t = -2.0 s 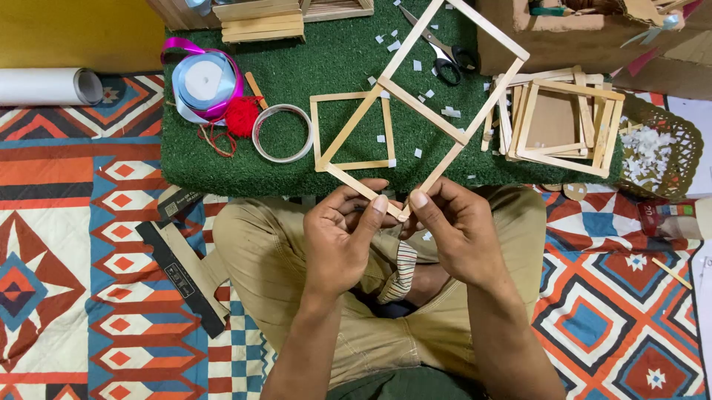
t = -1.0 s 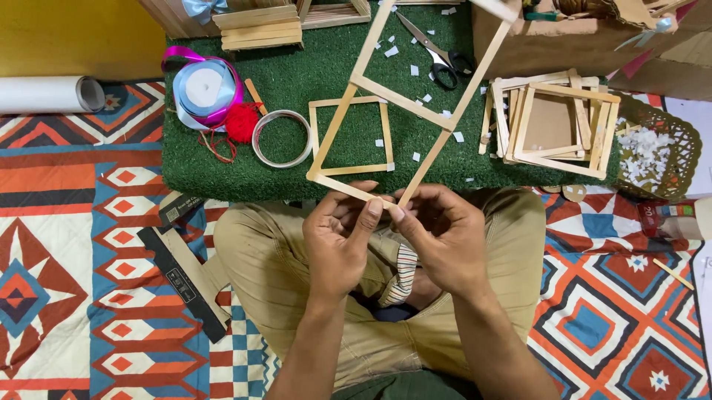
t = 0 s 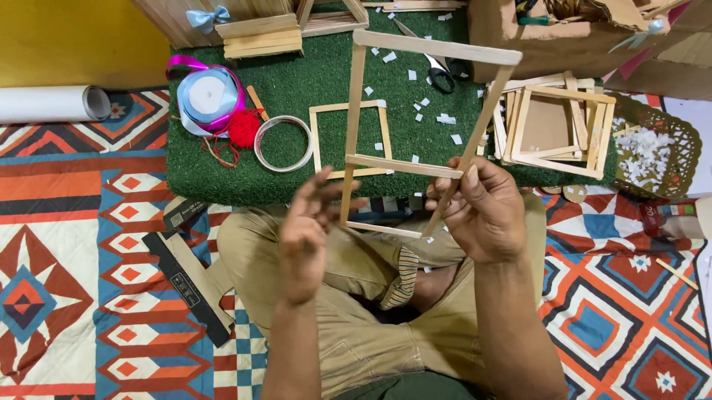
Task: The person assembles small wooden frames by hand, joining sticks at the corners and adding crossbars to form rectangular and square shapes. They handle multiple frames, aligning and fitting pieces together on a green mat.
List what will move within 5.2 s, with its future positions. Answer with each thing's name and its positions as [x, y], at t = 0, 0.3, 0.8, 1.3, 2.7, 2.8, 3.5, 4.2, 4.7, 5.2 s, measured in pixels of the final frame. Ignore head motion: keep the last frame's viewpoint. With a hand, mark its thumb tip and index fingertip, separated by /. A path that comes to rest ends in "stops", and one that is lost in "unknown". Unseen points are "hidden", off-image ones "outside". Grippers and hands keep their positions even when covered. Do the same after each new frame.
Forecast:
two-panel rectangular stick frame with crossbar: [405, 167] [400, 182] [402, 186] [394, 174] [439, 55] [436, 51] [399, 46] [453, 17] [455, 13] [430, 18]
left hand: [323, 223]/[339, 179] [348, 199]/[340, 165] [356, 202]/[342, 165] [348, 195]/[333, 157] [372, 156]/[352, 117] [367, 151]/[360, 132] [345, 158]/[325, 132] [350, 139]/[328, 110] [383, 136]/[351, 100] [381, 140]/[350, 105]
right hand: [473, 170]/[454, 163] [468, 177]/[449, 175] [471, 185]/[454, 182] [485, 171]/[448, 161] [450, 131]/[463, 108] [448, 127]/[462, 101] [426, 124]/[437, 100] [425, 120]/[432, 108] [435, 113]/[437, 97] [433, 99]/[434, 86]

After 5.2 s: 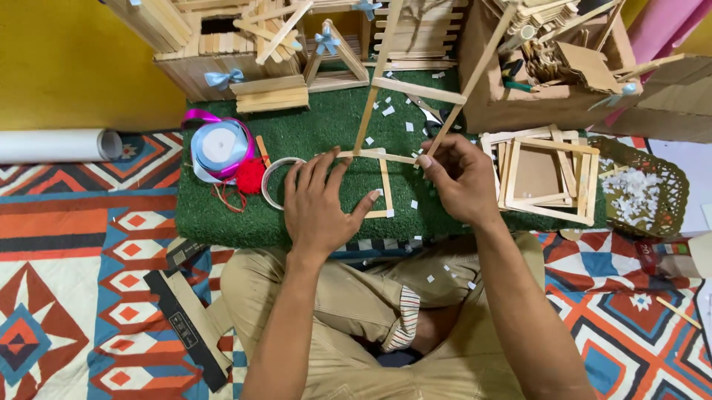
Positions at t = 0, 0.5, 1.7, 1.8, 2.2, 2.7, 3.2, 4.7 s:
two-panel rectangular stick frame with crossbar: [419, 90] [420, 81] [411, 75] [410, 74] [411, 73] [431, 69] [420, 72] [414, 149]
left hand: [377, 194]/[349, 162] [362, 169]/[352, 141] [372, 155]/[355, 107] [372, 156]/[355, 114] [366, 152]/[366, 121] [295, 145]/[327, 109] [358, 208]/[349, 179] [362, 223]/[358, 219]
right hand: [424, 157]/[425, 146] [439, 145]/[434, 129] [435, 151]/[450, 110] [436, 150]/[451, 109] [443, 147]/[450, 116] [451, 143]/[450, 129] [454, 142]/[457, 121] [455, 201]/[461, 182]

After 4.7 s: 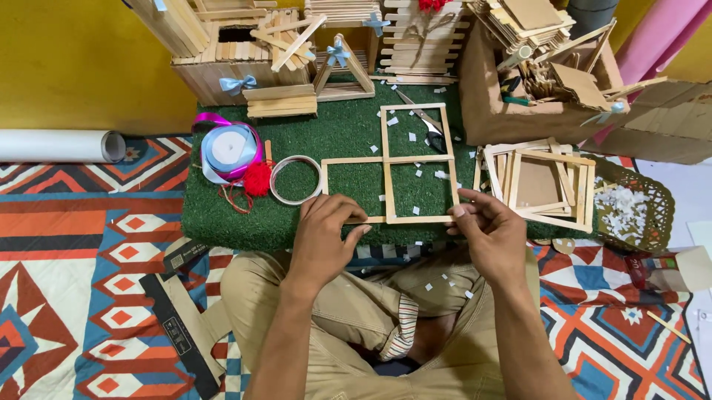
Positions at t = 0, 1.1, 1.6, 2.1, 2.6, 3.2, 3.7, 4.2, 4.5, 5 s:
two-panel rectangular stick frame with crossbar: [418, 159] [416, 155] [419, 154] [416, 153] [418, 154] [426, 146] [451, 137] [488, 126] [481, 126] [458, 133]
left hand: [368, 228]/[365, 224] [382, 230]/[377, 197] [393, 221]/[390, 203] [391, 220]/[389, 211] [388, 219]/[388, 204] [385, 218]/[384, 202] [388, 216]/[386, 202] [391, 218]/[394, 206] [389, 219]/[393, 206] [384, 224]/[387, 209]
right hand: [457, 209]/[463, 191] [455, 211]/[461, 198] [453, 214]/[459, 200] [454, 210]/[461, 196] [442, 217]/[445, 204] [472, 212]/[473, 204] [517, 211]/[499, 202] [527, 213]/[503, 206] [526, 215]/[502, 210] [480, 227]/[472, 224]

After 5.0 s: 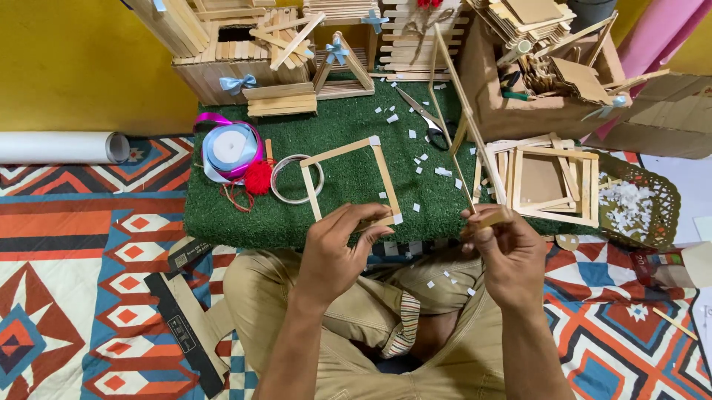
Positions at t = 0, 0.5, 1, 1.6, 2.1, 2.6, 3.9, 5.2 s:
two-panel rectangular stick frame with crossbar: [461, 130] [424, 146] stops
square stick frame with taped corners: [350, 189] [334, 195] [332, 199] [357, 206] [370, 233] [414, 246] [415, 148] [401, 156]
left hand: [385, 222]/[388, 207] [368, 229]/[368, 212] [367, 234]/[365, 217] [393, 245]/[397, 236] [380, 259]/[356, 237] [422, 238]/[417, 230] [428, 163]/[423, 150] [428, 187]/[413, 174]
right hand: [482, 225]/[474, 221] [443, 220]/[448, 216] [438, 219]/[445, 200] [400, 245]/[410, 226] [427, 264]/[432, 253] [467, 283]/[478, 279] [442, 164]/[443, 161] [447, 176]/[457, 183]

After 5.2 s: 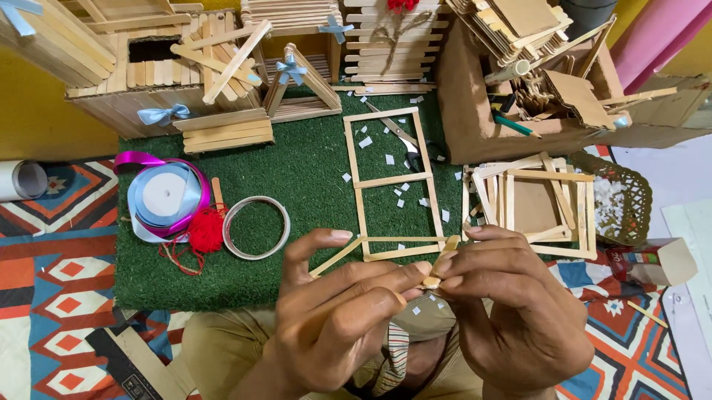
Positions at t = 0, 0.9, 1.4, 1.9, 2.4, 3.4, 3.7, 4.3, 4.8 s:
square stick frame with taped corners: [380, 261] [378, 266] [377, 268] [378, 270] [375, 272] [391, 262] [385, 263] [317, 251] [365, 226]
left hand: [416, 291]/[399, 297] [414, 310]/[395, 321] [412, 321]/[403, 330] [424, 326]/[399, 331] [419, 323]/[396, 333] [411, 288]/[383, 289] [379, 263]/[341, 261] [280, 228]/[219, 194] [313, 243]/[208, 208]
right hand: [437, 274]/[452, 290] [440, 285]/[454, 299] [446, 290]/[458, 303] [443, 292]/[459, 303] [445, 293]/[466, 305] [438, 278]/[454, 294] [429, 287]/[448, 290] [422, 243]/[430, 219] [440, 251]/[474, 235]

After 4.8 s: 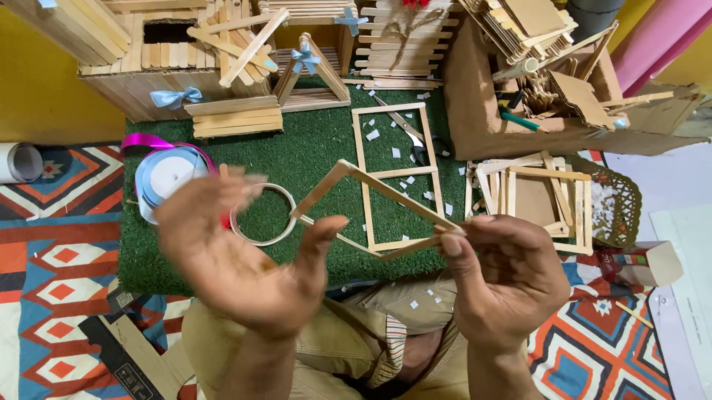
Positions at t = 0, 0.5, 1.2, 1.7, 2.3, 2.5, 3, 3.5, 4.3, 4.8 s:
square stick frame with taped corners: [376, 213] [359, 205] [337, 230] [344, 241] [343, 245] [344, 246] [334, 262] [335, 247] [361, 224] [365, 238]
left hand: [333, 223]/[232, 184] [424, 266]/[427, 223] [416, 265]/[427, 232] [426, 271]/[437, 247] [431, 277]/[432, 249] [434, 278]/[435, 252] [425, 277]/[437, 252] [421, 269]/[435, 249] [433, 286]/[440, 252] [437, 292]/[431, 265]
right hand: [448, 239]/[483, 224] [439, 251]/[459, 243] [435, 249]/[443, 235] [447, 256]/[453, 265] [451, 265]/[474, 276] [447, 266]/[474, 273] [437, 275]/[460, 269] [437, 268]/[461, 229] [444, 294]/[453, 264] [444, 288]/[463, 281]

